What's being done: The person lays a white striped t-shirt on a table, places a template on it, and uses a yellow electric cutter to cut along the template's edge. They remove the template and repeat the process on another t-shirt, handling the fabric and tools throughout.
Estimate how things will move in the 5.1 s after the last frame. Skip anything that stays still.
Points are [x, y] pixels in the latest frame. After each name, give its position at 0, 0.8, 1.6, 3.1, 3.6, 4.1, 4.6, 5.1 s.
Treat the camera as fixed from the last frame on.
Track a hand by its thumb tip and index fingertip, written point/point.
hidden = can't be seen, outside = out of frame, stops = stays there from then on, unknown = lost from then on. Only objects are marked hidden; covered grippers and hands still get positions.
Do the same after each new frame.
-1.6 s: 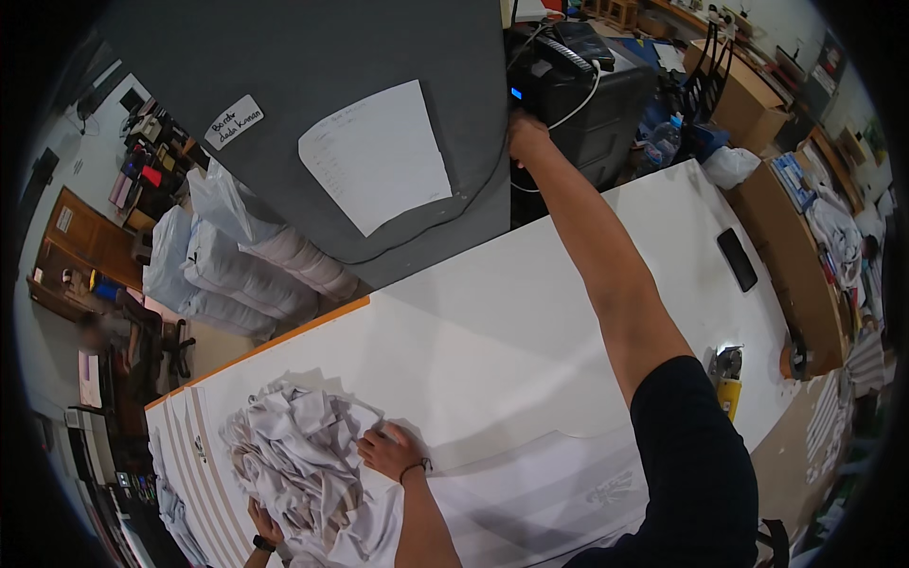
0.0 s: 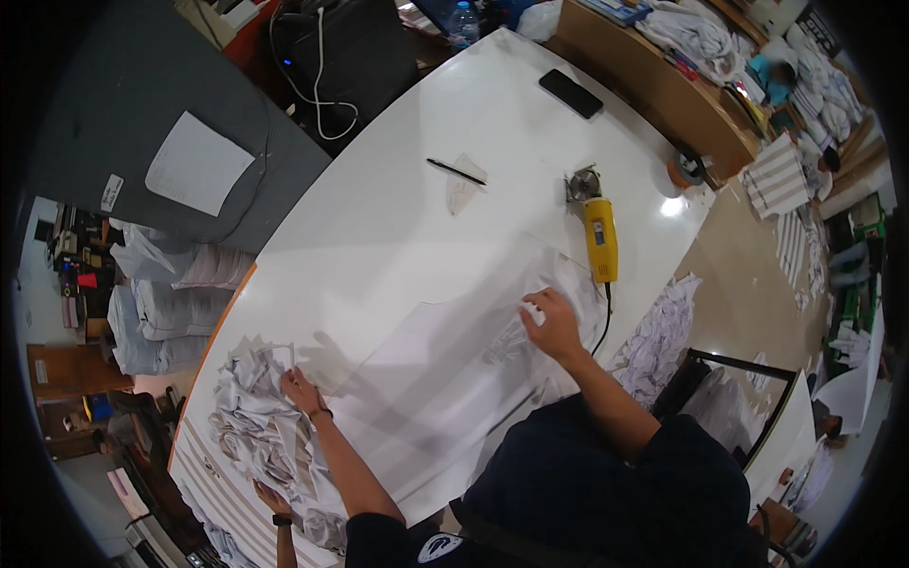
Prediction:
yellow electric rotary cutter: [599, 230] [612, 202] [615, 212] stops
white striped t-shirt panel with gray logo: [447, 372] [465, 356] [470, 361] [456, 363] [453, 359] [462, 356] [464, 357] [445, 369]
left hand: [296, 376]/[297, 374] [381, 418]/[364, 418] [383, 413]/[363, 416] [387, 393]/[375, 389] [402, 382]/[393, 375] [398, 386]/[381, 372] [347, 390]/[328, 381] [322, 401]/[313, 401]
right hand: [523, 312]/[528, 301] [624, 226]/[638, 209] [577, 288]/[581, 267] [526, 276]/[530, 245] [525, 282]/[530, 248] [518, 288]/[525, 253] [518, 279]/[530, 245] [513, 294]/[523, 257]

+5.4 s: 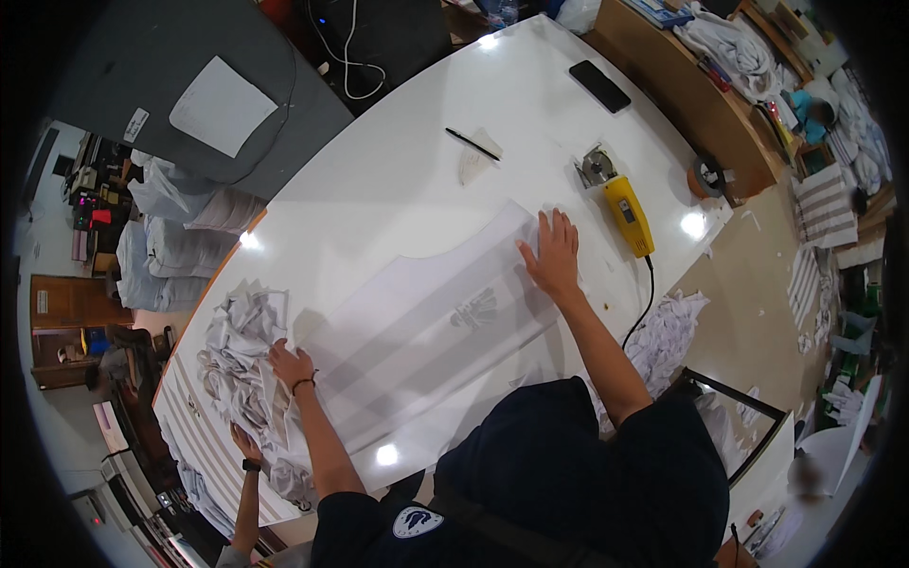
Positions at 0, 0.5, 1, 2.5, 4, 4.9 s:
black pen: [472, 143] [472, 143] [487, 163] [589, 329] [579, 310] [582, 306]
small curved cream template: [477, 158] [477, 158] [487, 177] [562, 313] [565, 291] [565, 292]
left hand: [301, 347]/[288, 341] [368, 350]/[351, 341] [421, 310]/[406, 296] [544, 315]/[547, 309] [544, 325]/[542, 305] [542, 325]/[543, 303]
right hand: [519, 243]/[542, 212] [477, 164]/[506, 141] [503, 176]/[512, 171] [580, 305]/[593, 290] [578, 294]/[591, 280] [579, 293]/[593, 279]

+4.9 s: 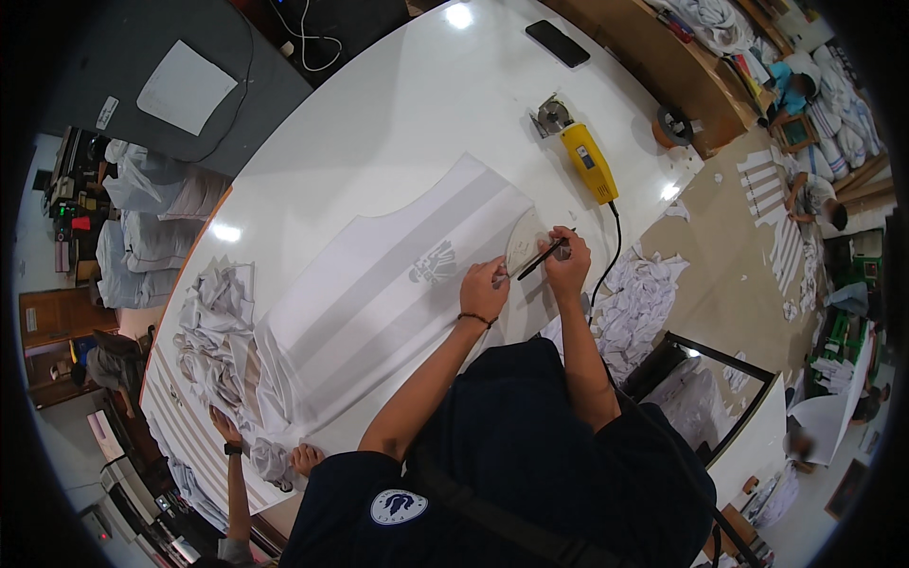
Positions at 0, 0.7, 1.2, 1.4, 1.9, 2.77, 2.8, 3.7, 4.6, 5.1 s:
black pen: [544, 256] [547, 253] [547, 253] [552, 249] [600, 236] [522, 255] [522, 255] [560, 204] [441, 210] [365, 250]
small curved cream template: [525, 243] [527, 241] [527, 240] [528, 239] [533, 237] [536, 257] [536, 257] [533, 237] [430, 245] [378, 260]
left hand: [505, 280]/[505, 257] [507, 282]/[505, 257] [509, 286]/[510, 261] [522, 288]/[527, 263] [531, 281]/[532, 255] [555, 294]/[549, 277] [555, 293]/[549, 276] [544, 287]/[533, 258] [432, 247]/[428, 239] [364, 256]/[366, 254]
right hand: [542, 245]/[556, 230] [544, 245]/[557, 229] [544, 244]/[557, 229] [545, 244]/[558, 229] [576, 227]/[576, 215] [512, 275]/[513, 270] [511, 275]/[512, 270] [555, 217]/[557, 206] [439, 231]/[435, 220] [391, 267]/[387, 263]

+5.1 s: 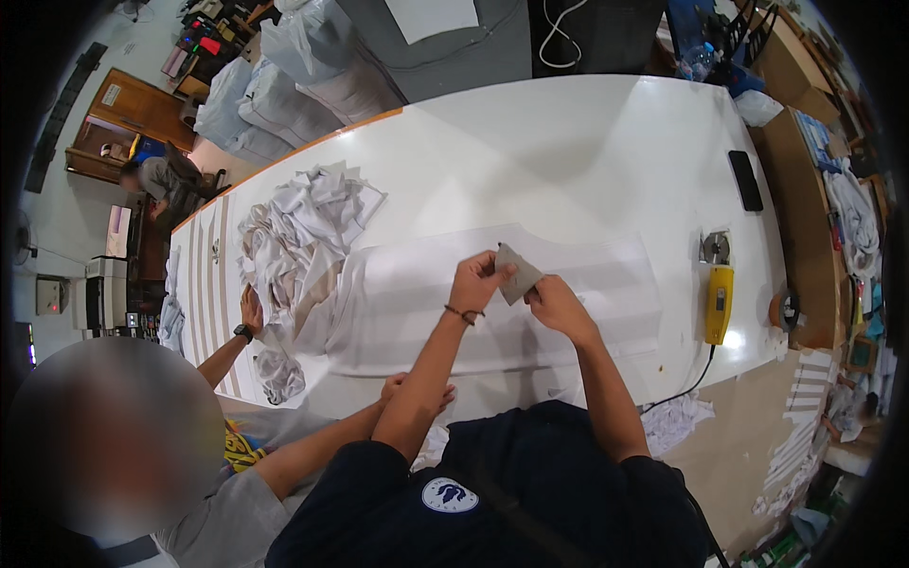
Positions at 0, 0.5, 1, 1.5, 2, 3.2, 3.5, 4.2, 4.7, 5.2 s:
yellow electric rotary cutter: [719, 295] [719, 295] [717, 296] [697, 367] [621, 417] [610, 406] [611, 406] [616, 406] [615, 404] [617, 395]
black pen: [504, 254] [414, 179] [427, 192] stops
small curved cream template: [517, 274] [423, 183] stops
left hand: [513, 266]/[513, 263] [430, 183]/[418, 175] [446, 211]/[432, 187] [414, 286]/[394, 259] [414, 291]/[396, 261] stops
right hand: [527, 289]/[524, 282] [725, 279]/[743, 286] [710, 295]/[716, 305] [683, 371]/[702, 372] [601, 434]/[627, 429] [589, 420]/[616, 413] [589, 418]/[617, 410] [593, 419]/[620, 411] [594, 415]/[621, 409] [595, 406]/[622, 402]

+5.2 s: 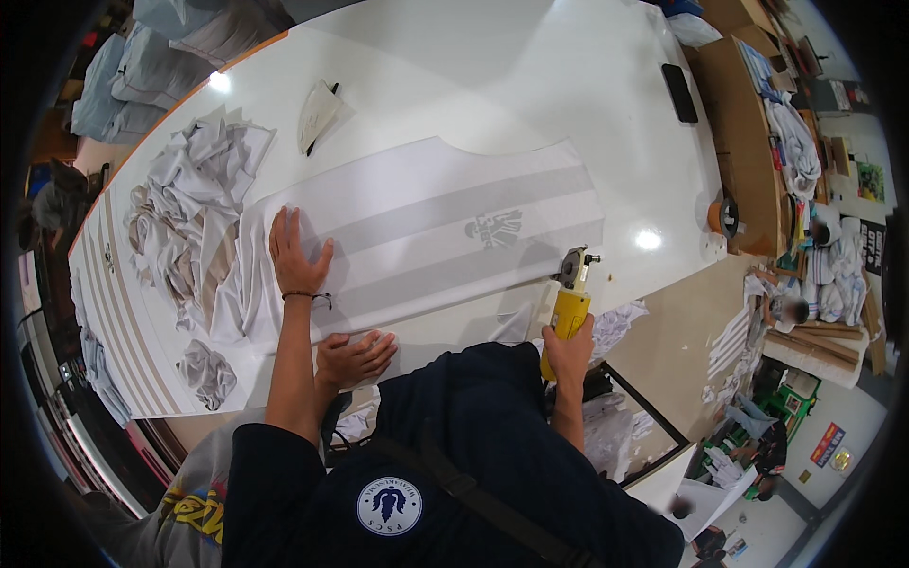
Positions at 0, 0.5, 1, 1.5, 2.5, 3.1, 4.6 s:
yellow electric rotary cutter: [568, 311] [571, 296] [578, 280] [586, 271] [606, 260] [662, 224] [665, 218]
white striped t-shirt panel with gray logo: [426, 233] [426, 233] [426, 233] [426, 233] [426, 233] [426, 233] [524, 244]
right hand: [550, 327]/[576, 318] [551, 311]/[577, 305] [557, 294]/[582, 294] [566, 282]/[589, 284] [591, 261]/[609, 268] [657, 221]/[652, 227] [496, 267]/[499, 221]

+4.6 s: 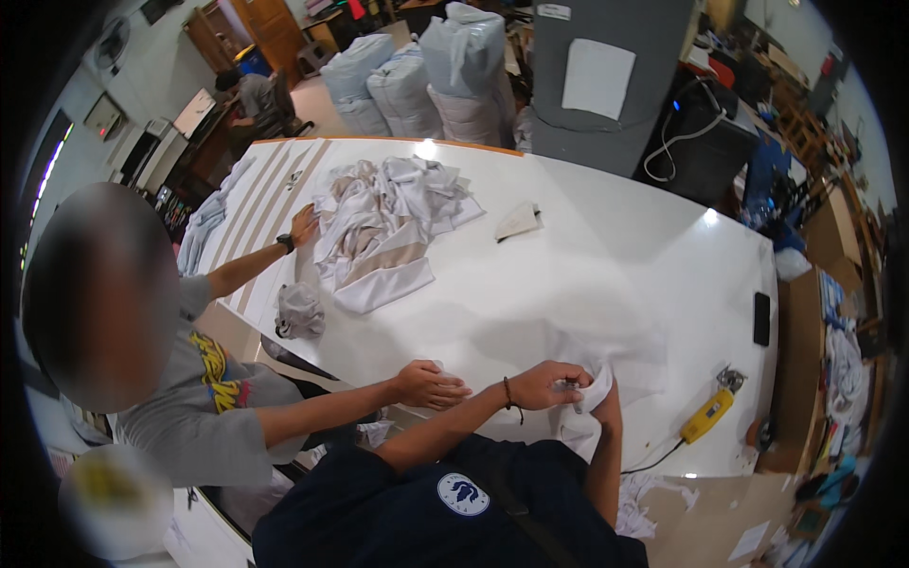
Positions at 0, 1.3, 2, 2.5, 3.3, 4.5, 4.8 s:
left hand: [576, 395]/[584, 378] [437, 292]/[426, 291] [435, 320]/[420, 311] [430, 312]/[406, 299] [426, 310]/[420, 314] stops
right hand: [574, 387]/[593, 356] [597, 385]/[601, 379] [610, 375]/[610, 378] [609, 374]/[609, 376] [610, 376]/[611, 377] [617, 347]/[630, 347] [620, 350]/[630, 350]

